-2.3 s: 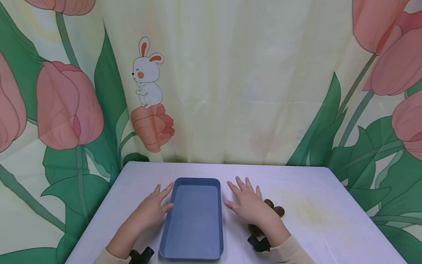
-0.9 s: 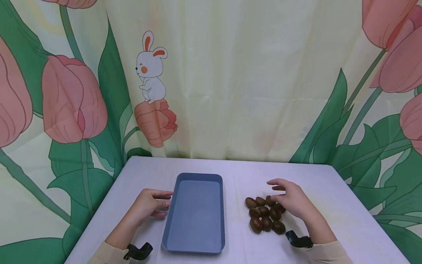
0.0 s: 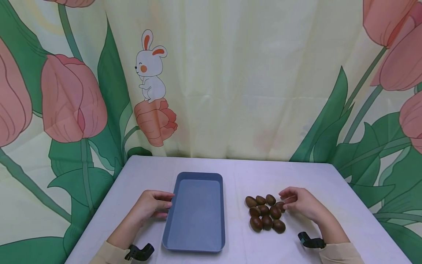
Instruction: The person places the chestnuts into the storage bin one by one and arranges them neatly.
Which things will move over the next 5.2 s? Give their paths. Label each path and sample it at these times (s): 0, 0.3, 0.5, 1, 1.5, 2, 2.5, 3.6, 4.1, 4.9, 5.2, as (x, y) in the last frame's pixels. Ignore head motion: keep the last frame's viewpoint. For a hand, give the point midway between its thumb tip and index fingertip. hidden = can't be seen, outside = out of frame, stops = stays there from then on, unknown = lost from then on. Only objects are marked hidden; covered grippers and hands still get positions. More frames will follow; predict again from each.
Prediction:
brown chestnut: (280, 206) (281, 205) (280, 205) (281, 204) (276, 197) (262, 189) (243, 185) (212, 181) (200, 180) (191, 183) (190, 185)
right hand: (285, 203) (284, 205) (284, 205) (286, 204) (280, 197) (265, 190) (246, 185) (215, 183) (202, 180) (192, 183) (192, 184)

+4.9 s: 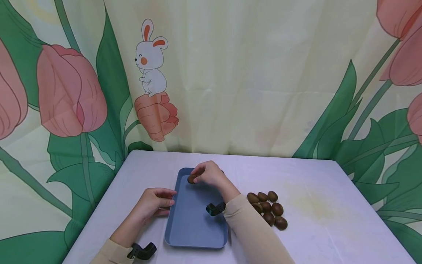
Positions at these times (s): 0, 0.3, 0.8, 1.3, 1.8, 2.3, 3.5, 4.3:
right hand: (194, 179) (194, 181) (194, 181) (195, 179) (197, 176) (203, 175) (238, 179) (265, 185)

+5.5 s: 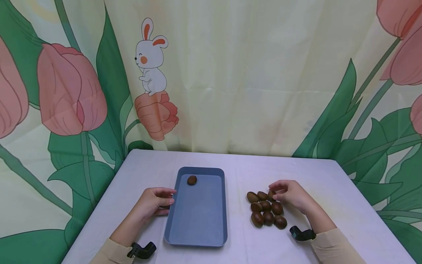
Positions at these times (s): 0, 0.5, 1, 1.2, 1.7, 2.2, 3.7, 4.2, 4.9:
brown chestnut: (273, 195) (273, 196) (271, 190) (268, 187) (252, 181) (234, 178) (204, 176) (205, 179) (206, 179)
right hand: (274, 194) (275, 197) (273, 191) (269, 188) (253, 181) (235, 178) (204, 177) (204, 179) (208, 178)

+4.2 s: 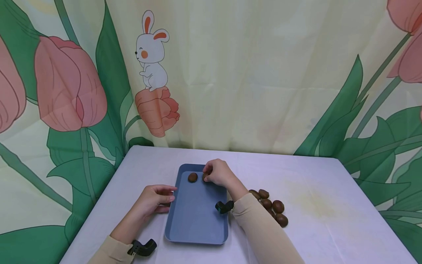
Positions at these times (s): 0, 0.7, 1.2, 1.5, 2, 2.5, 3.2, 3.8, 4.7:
right hand: (205, 177) (209, 175) (211, 173) (214, 172) (223, 171) (237, 173) (255, 181) (276, 190) (280, 206)

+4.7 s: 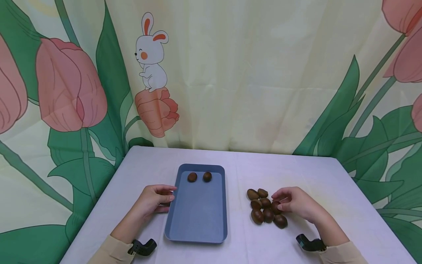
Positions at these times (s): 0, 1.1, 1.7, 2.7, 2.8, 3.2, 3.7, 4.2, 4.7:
brown chestnut: (276, 207) (266, 198) (242, 189) (209, 183) (206, 184) (197, 186) (194, 187) (191, 187) (190, 188)
right hand: (278, 205) (269, 198) (244, 187) (210, 182) (208, 182) (198, 184) (194, 185) stops

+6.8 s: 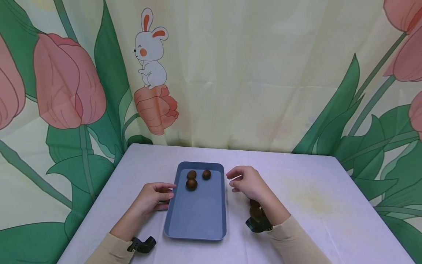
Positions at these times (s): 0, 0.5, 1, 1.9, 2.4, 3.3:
brown chestnut: (279, 219) (279, 219) (279, 219) (279, 219) (279, 219) (275, 205)
right hand: (231, 181) (247, 188) (263, 196) (279, 211) (278, 217) (276, 204)

